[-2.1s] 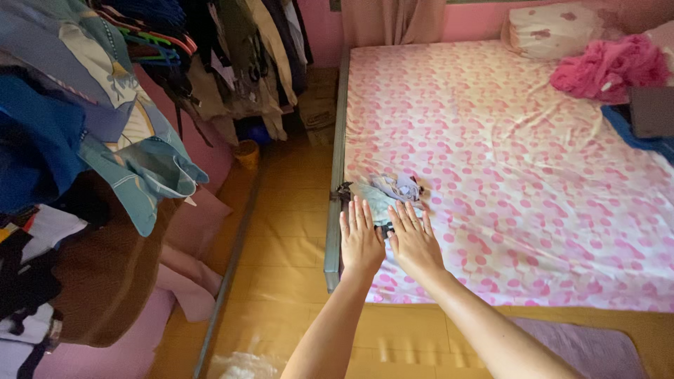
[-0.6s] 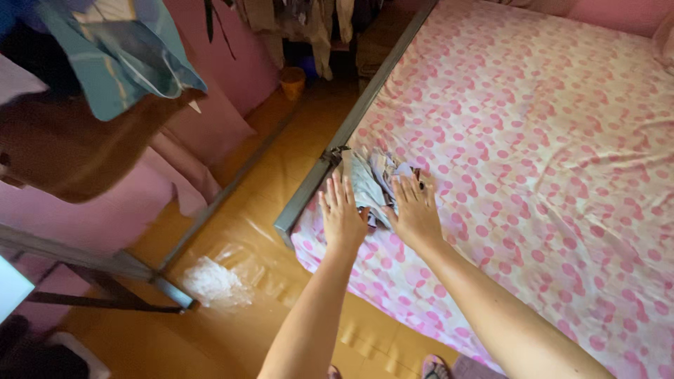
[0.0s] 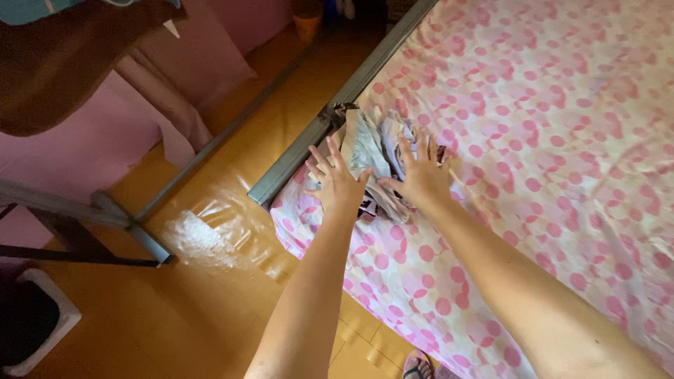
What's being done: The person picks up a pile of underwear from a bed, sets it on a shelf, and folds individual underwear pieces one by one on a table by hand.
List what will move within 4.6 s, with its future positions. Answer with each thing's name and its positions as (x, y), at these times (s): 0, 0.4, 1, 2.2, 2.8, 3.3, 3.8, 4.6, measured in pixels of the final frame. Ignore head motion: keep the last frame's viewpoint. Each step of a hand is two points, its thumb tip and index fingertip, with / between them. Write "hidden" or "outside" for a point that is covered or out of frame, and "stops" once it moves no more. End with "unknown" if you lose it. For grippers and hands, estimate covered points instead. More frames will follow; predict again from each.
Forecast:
pile of mixed underwear: (379, 163) (379, 163) (367, 168) (241, 225) (79, 316) outside outside outside
left hand: (373, 171)/(328, 139) (368, 168)/(312, 160) (377, 171)/(333, 170) (238, 214)/(222, 216) (45, 299)/(62, 306) outside outside outside
right hand: (379, 185)/(402, 134) (376, 180)/(410, 129) (376, 193)/(387, 141) (263, 255)/(266, 182) (91, 348)/(87, 253) outside outside outside

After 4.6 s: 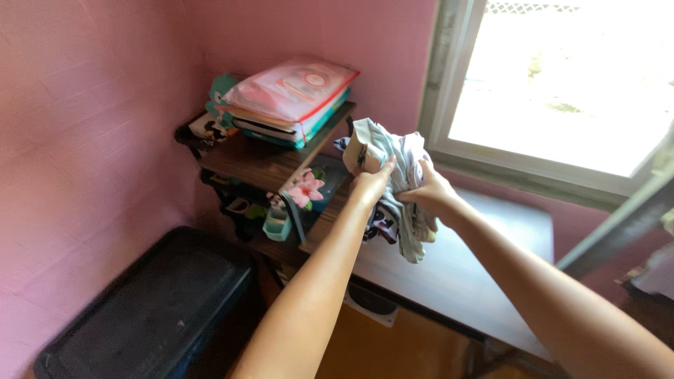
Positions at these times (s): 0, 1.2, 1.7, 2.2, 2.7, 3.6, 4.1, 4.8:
pile of mixed underwear: (390, 181) (301, 103) (298, 105) (295, 108) (292, 99) stops
green patterned underwear with cream waistband: hidden hidden hidden hidden (307, 73) (373, 137) (441, 180) (422, 200)
left hand: (394, 160)/(370, 181) (293, 79)/(269, 80) (295, 93)/(278, 95) (289, 86)/(273, 79) (303, 36)/(307, 29) (401, 98)/(414, 81) (435, 154)/(447, 145) (431, 175)/(431, 176)
right hand: (399, 198)/(416, 162) (306, 108)/(323, 78) (296, 97)/(314, 87) (303, 90)/(314, 82) (308, 70)/(310, 60) (406, 92)/(411, 98) (435, 151)/(438, 146) (435, 175)/(438, 172)

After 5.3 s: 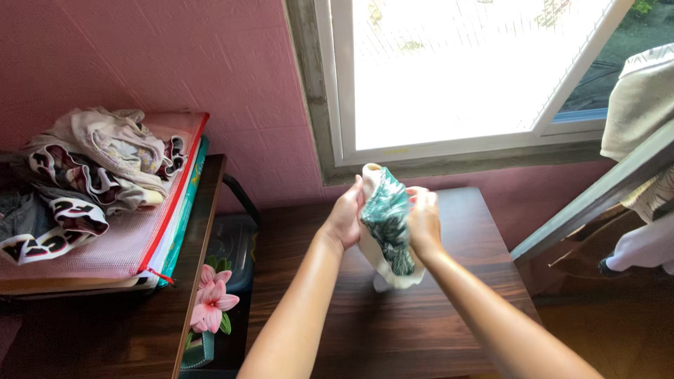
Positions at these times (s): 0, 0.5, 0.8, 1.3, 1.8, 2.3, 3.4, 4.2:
green patterned underwear with cream waistband: (388, 226) (377, 232) (379, 239) (380, 220) (379, 245) (388, 247) (395, 230) (391, 235)
left hand: (359, 178)/(384, 181) (364, 199)/(375, 195) (334, 216)/(333, 217) (365, 231)/(372, 232) (367, 214)/(388, 223) (348, 213)/(356, 216) (338, 220)/(333, 218) (329, 207)/(326, 208)
right hand: (408, 204)/(408, 190) (383, 216)/(374, 221) (401, 189)/(383, 192) (427, 185)/(421, 184) (404, 246)/(392, 247) (430, 226)/(430, 227) (467, 215)/(455, 217) (458, 219)/(469, 223)

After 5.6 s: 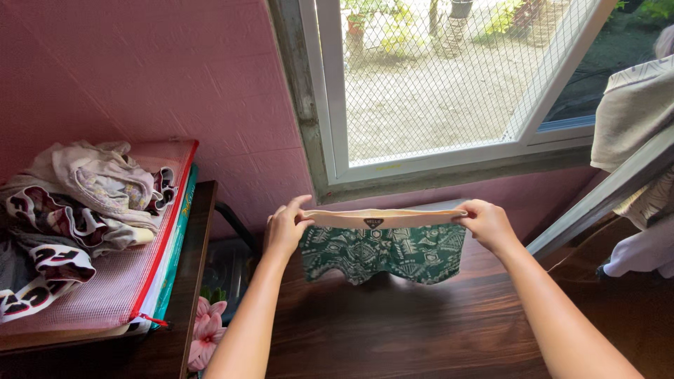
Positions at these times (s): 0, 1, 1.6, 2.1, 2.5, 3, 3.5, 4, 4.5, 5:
green patterned underwear with cream waistband: (382, 246) (370, 218) (373, 272) (370, 274) (371, 273) (372, 271) (372, 274) (373, 273) (370, 272) (386, 287)
left hand: (309, 221)/(306, 200) (301, 212)/(300, 206) (312, 313)/(313, 310) (316, 298)/(309, 297) (313, 301)/(303, 296) (362, 312)/(356, 289) (341, 299)/(334, 295) (337, 305)/(340, 283) (323, 302)/(331, 286) (316, 285)/(329, 281)
right hand: (454, 217)/(454, 205) (463, 205)/(453, 200) (454, 296)/(447, 291) (441, 277)/(444, 274) (436, 277)/(444, 269) (408, 302)/(403, 286) (426, 286)/(430, 276) (420, 292)/(415, 271) (432, 287)/(425, 280) (456, 266)/(457, 271)

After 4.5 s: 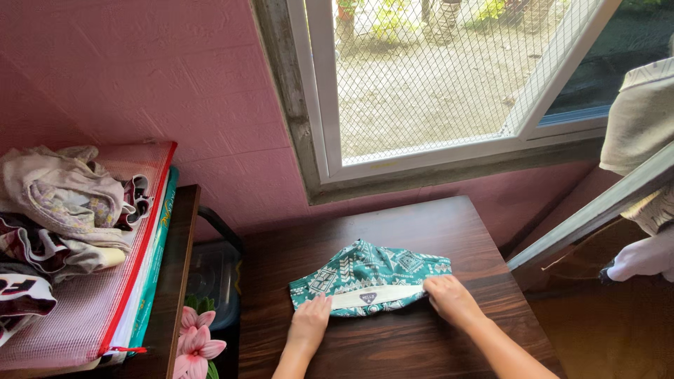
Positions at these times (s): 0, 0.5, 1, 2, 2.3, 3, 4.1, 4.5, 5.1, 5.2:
green patterned underwear with cream waistband: (370, 279) (387, 298) (381, 321) (380, 305) (387, 302) (401, 297) (408, 297) stops
left hand: (321, 312)/(329, 294) (313, 296)/(328, 292) (316, 297)/(314, 292) (322, 290)/(312, 274) (317, 286)/(306, 285) (358, 261)/(340, 260) (377, 279)/(378, 270) (375, 276)/(370, 271) (382, 281)/(386, 274) (390, 290)/(391, 277)
right hand: (434, 295)/(427, 287) (460, 275)/(461, 280) (433, 275)/(433, 274) (376, 305)/(378, 277) (360, 312)/(362, 283) (389, 307)/(370, 283) (398, 285)/(407, 288) (407, 284)/(410, 290) (408, 295)/(417, 299) (408, 297)/(419, 298)

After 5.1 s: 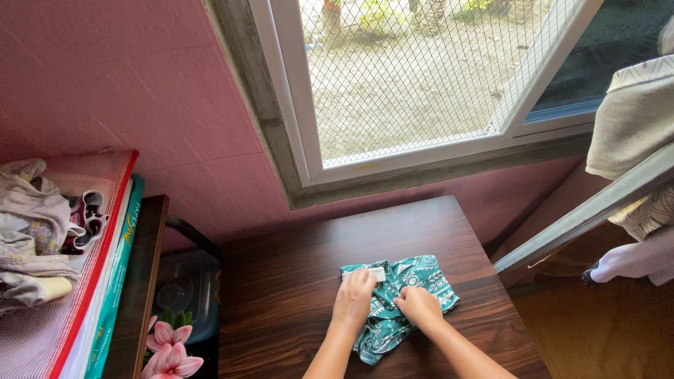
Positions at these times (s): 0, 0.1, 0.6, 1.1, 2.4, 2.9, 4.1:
green patterned underwear with cream waistband: (394, 303) (394, 304) (391, 301) (390, 302) (380, 306) (362, 319) (364, 319)
left hand: (367, 287)/(370, 280) (375, 296)/(376, 283) (382, 314)/(374, 277) (380, 301)/(374, 274) (366, 302)/(365, 281) (332, 296)/(338, 283) (332, 313)/(332, 301)
right hand: (394, 300)/(404, 303) (394, 302)/(406, 302) (424, 281)/(438, 268) (418, 273)/(424, 274) (393, 262)/(407, 263) (350, 280)/(366, 284) (396, 315)/(378, 312)

